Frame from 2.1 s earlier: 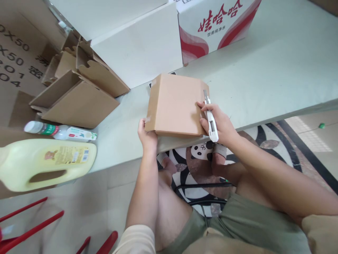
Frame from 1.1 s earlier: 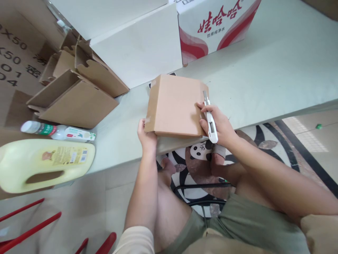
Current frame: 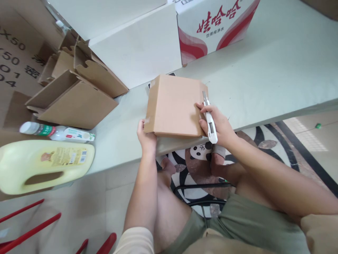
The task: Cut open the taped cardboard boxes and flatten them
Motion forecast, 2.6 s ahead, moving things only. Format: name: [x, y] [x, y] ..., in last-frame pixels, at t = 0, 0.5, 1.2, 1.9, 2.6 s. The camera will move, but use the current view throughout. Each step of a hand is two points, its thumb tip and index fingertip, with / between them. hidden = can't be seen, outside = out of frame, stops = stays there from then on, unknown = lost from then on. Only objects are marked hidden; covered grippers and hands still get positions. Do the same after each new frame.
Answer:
white utility knife: [210, 121] [209, 120] [209, 120] [209, 120] [217, 114]
right hand: [199, 122]/[200, 115] [199, 122]/[199, 115] [199, 122]/[199, 115] [199, 121]/[199, 114] [203, 115]/[208, 106]

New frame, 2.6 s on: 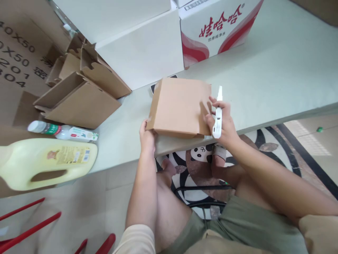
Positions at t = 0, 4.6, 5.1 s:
brown cardboard box: [180, 107] outside outside
white utility knife: [218, 116] outside [107, 103]
left hand: [155, 120]/[153, 120] [163, 127]/[168, 125] [153, 133]/[157, 129]
right hand: [204, 117]/[209, 108] outside/[334, 13] [112, 104]/[94, 99]

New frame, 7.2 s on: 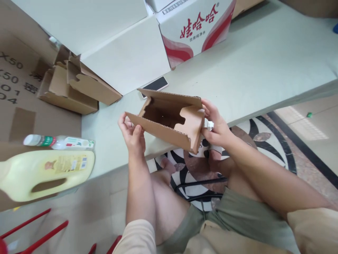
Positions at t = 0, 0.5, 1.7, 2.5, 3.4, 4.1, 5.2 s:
white utility knife: [208, 124] [196, 141] [225, 124] [228, 99] [219, 104] [229, 103] [233, 101]
brown cardboard box: [168, 120] [164, 131] [160, 98] [173, 103] [175, 100] hidden [176, 102]
left hand: [138, 127]/[126, 114] [141, 129]/[129, 114] [137, 125]/[151, 120] [150, 128]/[159, 126] [152, 126]/[161, 120] unknown
right hand: [195, 131]/[197, 101] [194, 139]/[179, 135] [223, 110]/[201, 119] [228, 96]/[216, 88] [217, 106]/[210, 94] [231, 104]/[218, 91] [234, 103]/[222, 88]

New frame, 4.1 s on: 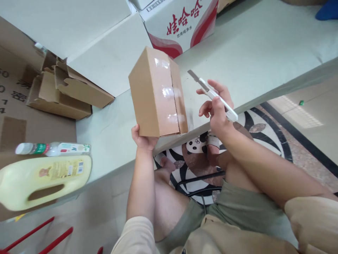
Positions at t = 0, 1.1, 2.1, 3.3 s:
white utility knife: [214, 96] [217, 93] [220, 96] [213, 115]
brown cardboard box: hidden [168, 100] [160, 108] [160, 98]
right hand: [214, 96]/[203, 85] [218, 95]/[206, 82] [217, 90]/[202, 87] [202, 108]/[191, 107]

